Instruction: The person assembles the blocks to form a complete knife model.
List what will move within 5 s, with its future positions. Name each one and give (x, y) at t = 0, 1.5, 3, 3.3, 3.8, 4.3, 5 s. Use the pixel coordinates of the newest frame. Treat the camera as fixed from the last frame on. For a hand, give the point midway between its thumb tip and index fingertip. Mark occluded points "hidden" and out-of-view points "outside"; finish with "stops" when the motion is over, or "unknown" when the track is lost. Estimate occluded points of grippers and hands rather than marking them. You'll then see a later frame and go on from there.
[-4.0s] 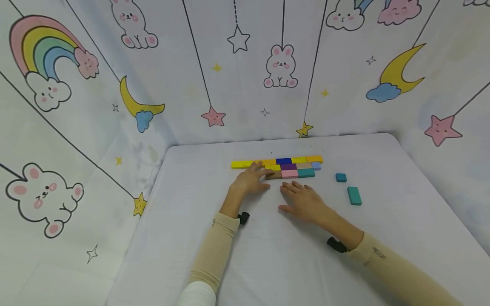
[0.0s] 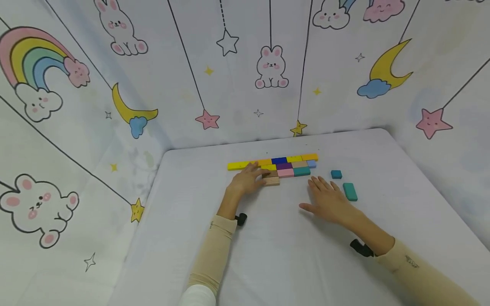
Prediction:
teal rectangular block: (350, 191) (349, 191) (329, 192) (322, 192) (310, 192) (299, 188) (291, 184)
right hand: (307, 194) (352, 204) (331, 207) (323, 206) (309, 203) (297, 199) (288, 192)

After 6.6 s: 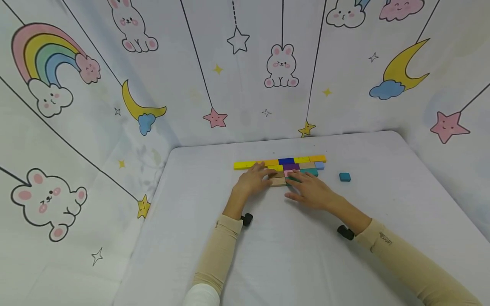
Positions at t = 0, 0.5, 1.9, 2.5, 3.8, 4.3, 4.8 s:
small blue-teal square block: (345, 177) (345, 177) (345, 177) (341, 179) hidden (316, 182) hidden

